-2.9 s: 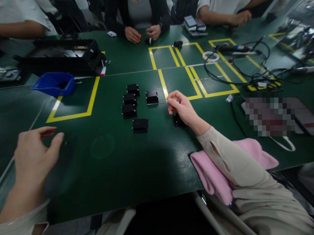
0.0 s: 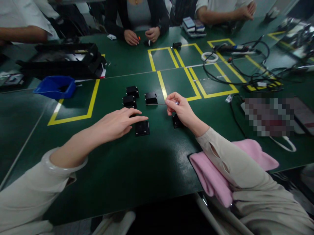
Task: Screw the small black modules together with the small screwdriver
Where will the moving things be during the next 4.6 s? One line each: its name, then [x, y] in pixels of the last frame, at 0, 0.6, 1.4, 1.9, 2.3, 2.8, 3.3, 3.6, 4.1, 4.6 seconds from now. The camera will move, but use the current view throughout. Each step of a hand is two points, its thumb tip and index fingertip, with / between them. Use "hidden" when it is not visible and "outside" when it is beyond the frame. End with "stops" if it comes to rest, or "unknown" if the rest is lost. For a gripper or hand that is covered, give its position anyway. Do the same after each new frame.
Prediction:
small screwdriver with purple handle: [164, 103] [163, 103] [162, 103] [162, 108] [162, 109] stops
left hand: [132, 125]/[146, 119] [137, 131]/[141, 124] [143, 131]/[140, 122] [144, 131]/[142, 123] [145, 130]/[145, 122] stops
right hand: [163, 99]/[168, 102] [162, 99]/[167, 102] [160, 100]/[166, 102] [161, 100]/[166, 104] [159, 103]/[164, 106] [158, 104]/[164, 106] [159, 104]/[165, 106] [159, 103]/[165, 106] [159, 104]/[165, 106] [158, 106]/[167, 108]

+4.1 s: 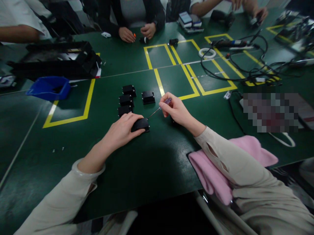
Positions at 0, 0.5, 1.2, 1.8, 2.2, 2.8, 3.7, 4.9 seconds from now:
left hand: [145, 129]/[144, 121] [144, 130]/[144, 121] [144, 129]/[145, 120] [144, 129]/[145, 120] [144, 128]/[145, 119] [144, 128]/[145, 118] [144, 127]/[147, 114] [149, 125]/[146, 116]
right hand: [155, 102]/[162, 105] [155, 105]/[164, 107] [156, 105]/[164, 106] [157, 103]/[165, 106] [153, 107]/[163, 110] [155, 109]/[162, 111] [154, 110]/[163, 111] [155, 106]/[159, 109]

